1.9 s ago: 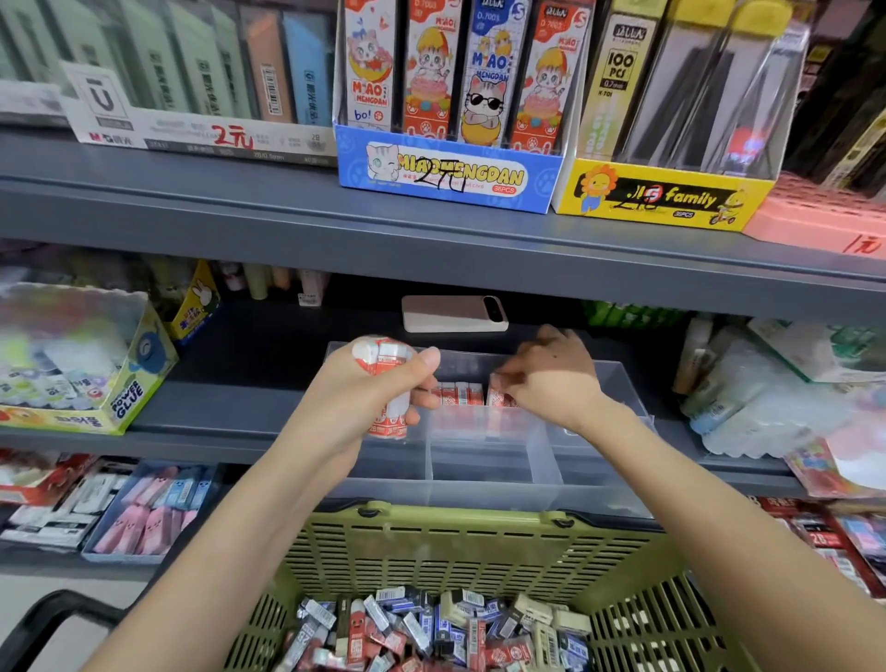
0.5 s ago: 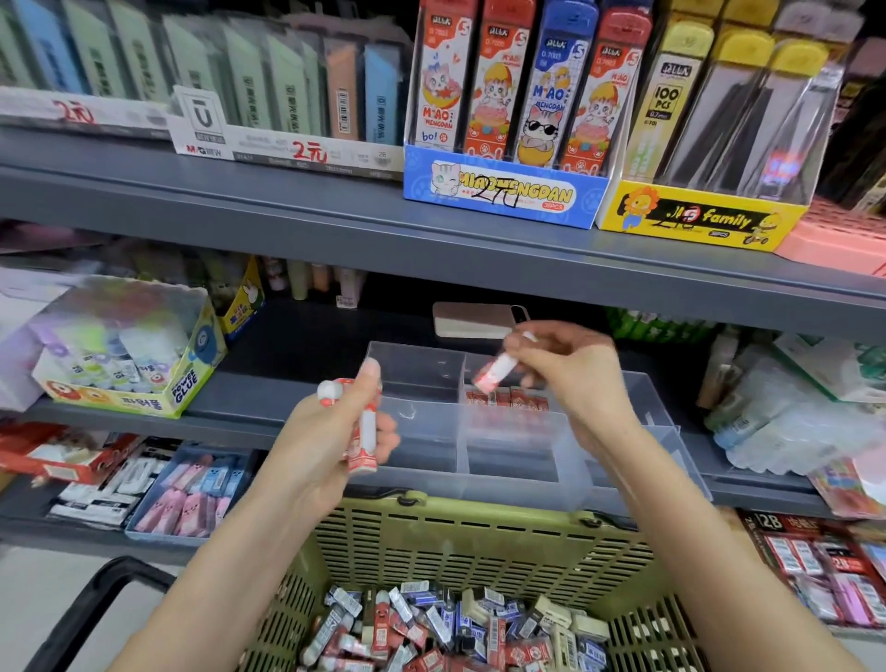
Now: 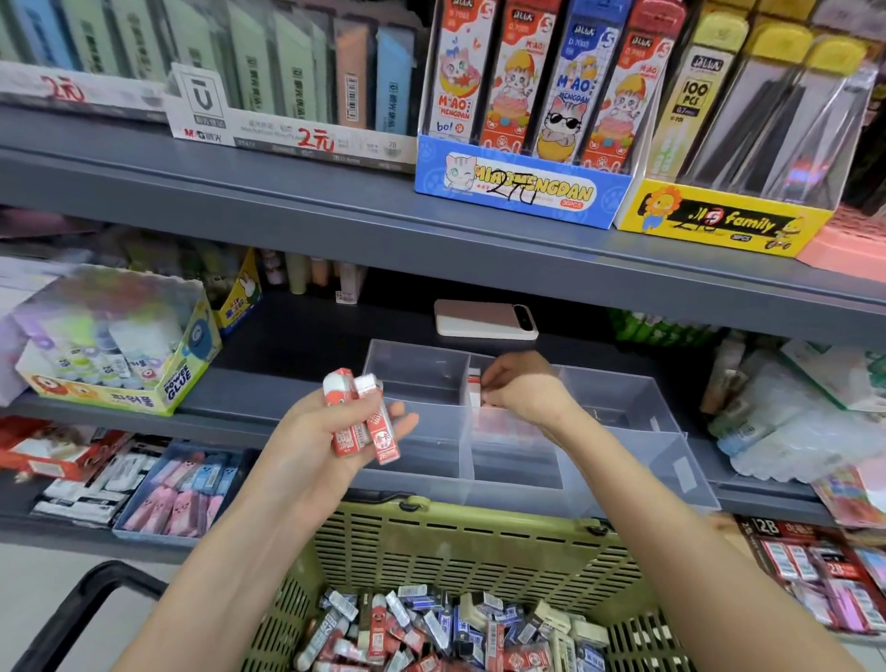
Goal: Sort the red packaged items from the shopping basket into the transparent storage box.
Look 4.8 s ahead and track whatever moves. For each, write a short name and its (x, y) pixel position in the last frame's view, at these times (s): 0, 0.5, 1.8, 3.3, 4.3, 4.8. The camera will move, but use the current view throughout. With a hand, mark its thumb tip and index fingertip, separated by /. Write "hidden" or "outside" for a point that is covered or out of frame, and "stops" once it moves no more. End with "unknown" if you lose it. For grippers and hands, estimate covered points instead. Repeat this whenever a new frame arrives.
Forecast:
bunch of red erasers: (357, 413) (367, 418) (381, 420) (344, 379) hidden hidden
left hand: (381, 400)/(387, 390) (384, 399)/(390, 388) (387, 408)/(408, 376) (338, 397)/(331, 368) (372, 418)/(354, 373) (378, 423)/(359, 370)
right hand: (487, 394)/(482, 385) (475, 396)/(469, 391) (482, 374)/(495, 392) (398, 368)/(405, 374) (409, 380)/(407, 380) (409, 379)/(413, 365)

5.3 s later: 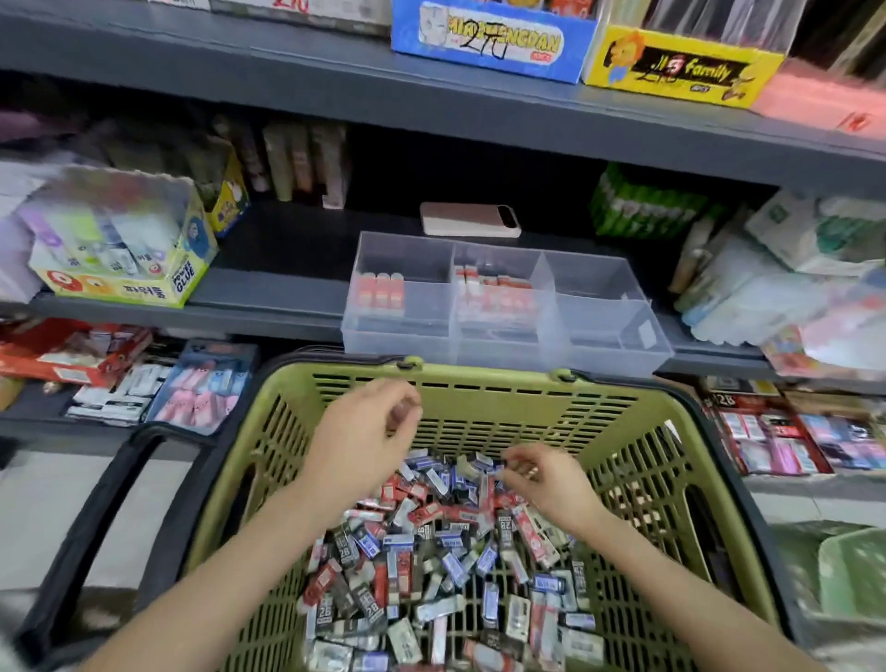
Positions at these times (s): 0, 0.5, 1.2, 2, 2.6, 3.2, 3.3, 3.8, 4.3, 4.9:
bunch of red erasers: hidden (401, 496) (442, 526) (442, 532) (434, 520) (469, 545) (468, 547) (452, 531) (455, 549) (447, 446)
red and white eraser: hidden hidden hidden hidden hidden hidden hidden hidden (537, 649) (505, 438)
left hand: (420, 406)/(424, 405) (421, 493)/(414, 488) (472, 526)/(457, 506) (483, 496)/(469, 504) (468, 488)/(449, 492) (509, 529)/(497, 496) (512, 538)/(497, 500) (489, 509)/(480, 488) (501, 553)/(488, 520) (490, 450)/(482, 412)
right hand: (493, 470)/(497, 454) (466, 503)/(484, 472) (532, 499)/(525, 490) (518, 539)/(547, 557) (512, 577)/(535, 578) (477, 580)/(497, 577) (479, 586)/(486, 583) (523, 600)/(530, 564) (523, 639)/(524, 607) (486, 411)/(495, 387)

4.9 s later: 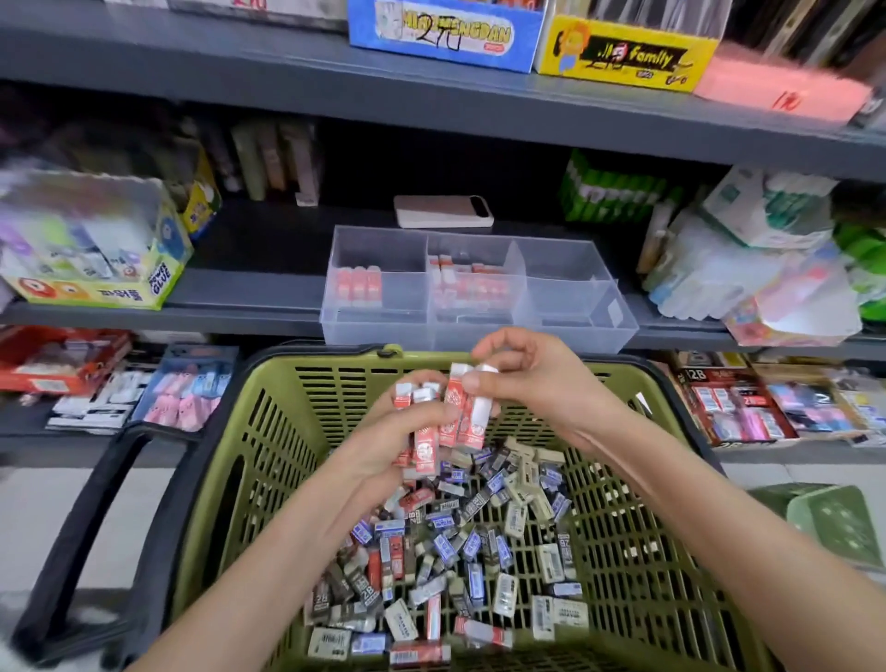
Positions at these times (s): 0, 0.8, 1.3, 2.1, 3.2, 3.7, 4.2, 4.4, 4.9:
bunch of red erasers: (426, 423) (367, 278) (379, 273) (381, 283) (406, 302) (392, 315) (400, 297) (408, 296) (402, 301)
red and white eraser: (479, 410) (465, 271) (458, 261) stops
red and white eraser: hidden hidden hidden hidden (413, 262) (510, 248) (482, 267) stops
red and white eraser: hidden hidden hidden hidden hidden hidden (418, 277) (426, 277) (518, 244)
left hand: (467, 424)/(458, 389) (391, 260)/(388, 238) (404, 254)/(400, 233) (391, 214)/(405, 234) (404, 216)/(441, 262) (411, 280)/(415, 269) (421, 256)/(418, 260) (429, 251)/(426, 261) (426, 264)/(425, 272)
right hand: (461, 387)/(469, 365) (480, 252)/(471, 255) (454, 221)/(445, 233) (476, 248)/(481, 245) (399, 269)/(395, 252) (510, 232)/(527, 219) (480, 246)/(494, 265) (450, 232)/(437, 239) (522, 225)/(526, 212)

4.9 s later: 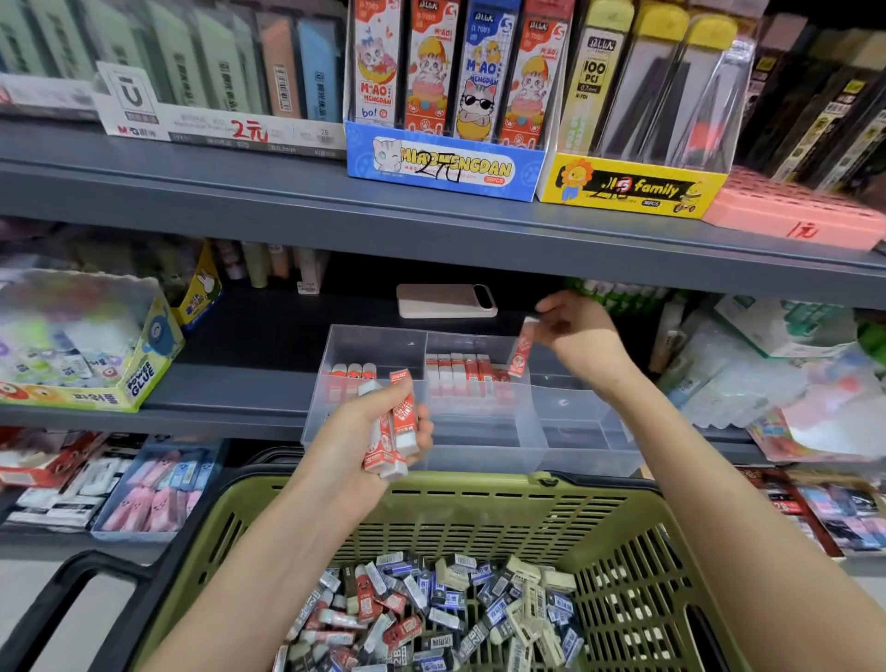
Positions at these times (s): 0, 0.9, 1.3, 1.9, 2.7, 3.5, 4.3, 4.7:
bunch of red erasers: (392, 425) (412, 418) (411, 419) (383, 439) (358, 449) (458, 339) (477, 342) (471, 340)
red and white eraser: (522, 349) (505, 373) hidden hidden hidden hidden hidden hidden
red and white eraser: hidden (438, 388) (474, 381) (512, 347) (505, 363) (521, 355) (518, 365) (506, 367)
left hand: (420, 386)/(419, 392) (447, 363)/(447, 379) (456, 364)/(455, 378) (425, 387)/(426, 402) (398, 402)/(403, 413) (488, 349)/(470, 347) (499, 363)/(473, 352) (465, 352)/(462, 349)
right hand: (526, 329)/(530, 315) (456, 340)/(438, 337) (493, 389)/(492, 363) (516, 332)/(521, 328) (499, 339)/(510, 334) (522, 334)/(540, 333) (515, 346)/(534, 345) (505, 345)/(515, 344)

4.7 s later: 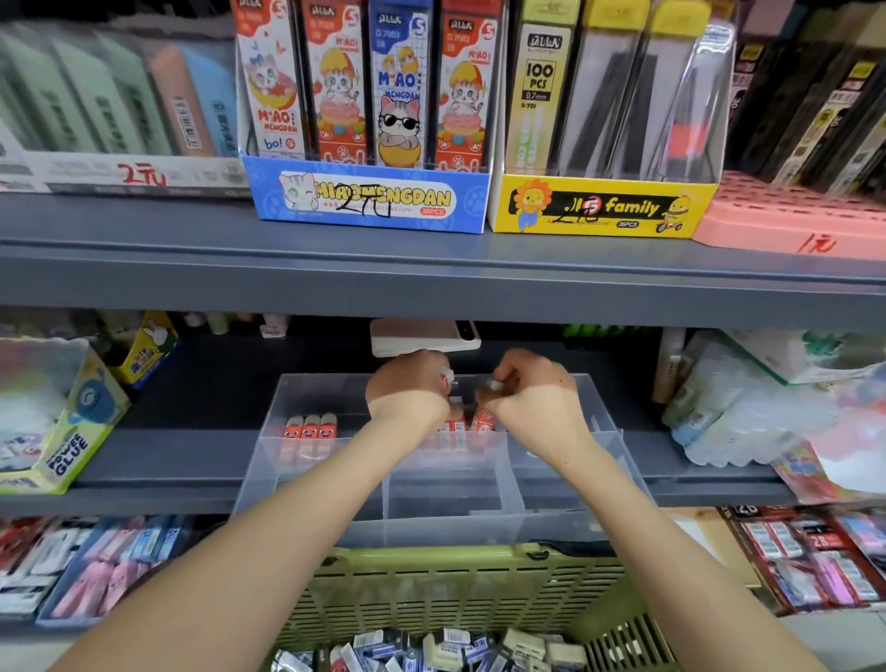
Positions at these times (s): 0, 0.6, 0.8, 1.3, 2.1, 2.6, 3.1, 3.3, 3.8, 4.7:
bunch of red erasers: (447, 381) (418, 350) (387, 380) (336, 435) (256, 477) (271, 458) (309, 443) (326, 443) (285, 442) hidden
red and white eraser: hidden hidden hidden (398, 419) (397, 411) (432, 395) (400, 413) stops
left hand: (442, 394)/(437, 393) (448, 356)/(439, 361) (402, 335)/(406, 336) (358, 368)/(387, 365) (234, 447)/(278, 424) (239, 439)/(273, 417) (278, 434)/(282, 415) (300, 423)/(297, 413) (311, 422)/(316, 401) (307, 633)/(323, 619)
right hand: (484, 386)/(494, 385) (469, 390)/(465, 397) (452, 373)/(449, 378) (389, 425)/(392, 427) (393, 416)/(398, 410) (428, 411)/(424, 388) (390, 403)/(402, 413) (391, 383)/(413, 415) (418, 388)/(454, 417) outside

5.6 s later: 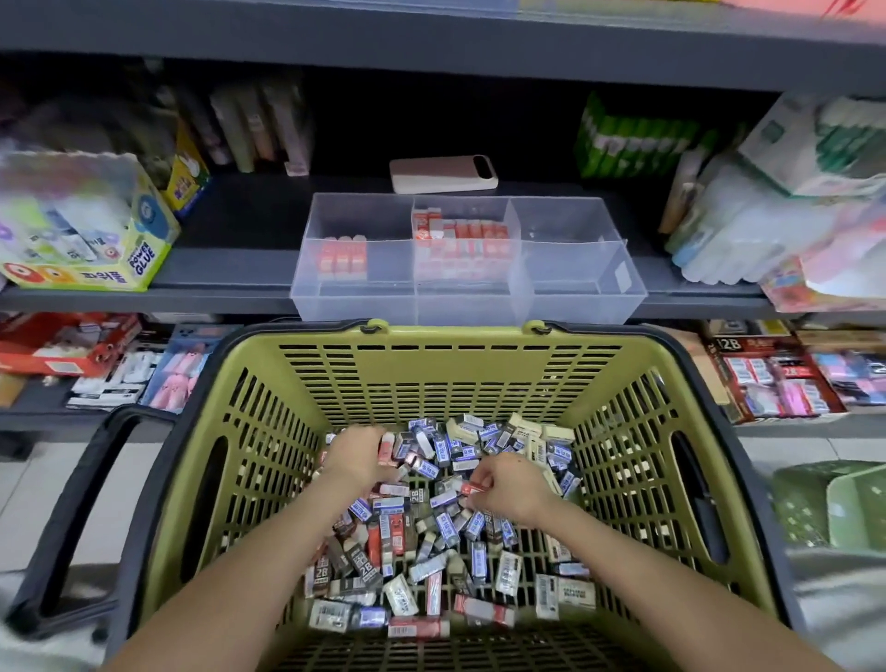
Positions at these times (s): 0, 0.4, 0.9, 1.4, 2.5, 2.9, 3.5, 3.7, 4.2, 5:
bunch of red erasers: (386, 449) (369, 447) (315, 453) (244, 406) (251, 418) (254, 415) (338, 407) (361, 410) (346, 370) (271, 286)
red and white eraser: (472, 488) (425, 443) hidden hidden hidden hidden hidden hidden hidden hidden
red and white eraser: hidden hidden hidden hidden (364, 493) (348, 484) (396, 407) (416, 389) (378, 312) (393, 216)
left hand: (400, 467)/(383, 435) (379, 424)/(385, 430) (345, 433)/(334, 432) (270, 374)/(266, 372) (268, 376)/(283, 372) (276, 374)/(287, 376) (388, 392)/(372, 389) (378, 370)/(379, 376) (389, 312)/(378, 326) (289, 240)/(282, 272)
right hand: (462, 500)/(468, 487) (416, 468)/(430, 455) (359, 533)/(340, 468) (403, 591)/(395, 567) (359, 495)/(371, 472) (344, 497)/(354, 488) (338, 436)/(358, 432) (389, 320)/(364, 343) (390, 239)/(348, 281) (381, 163)/(397, 189)

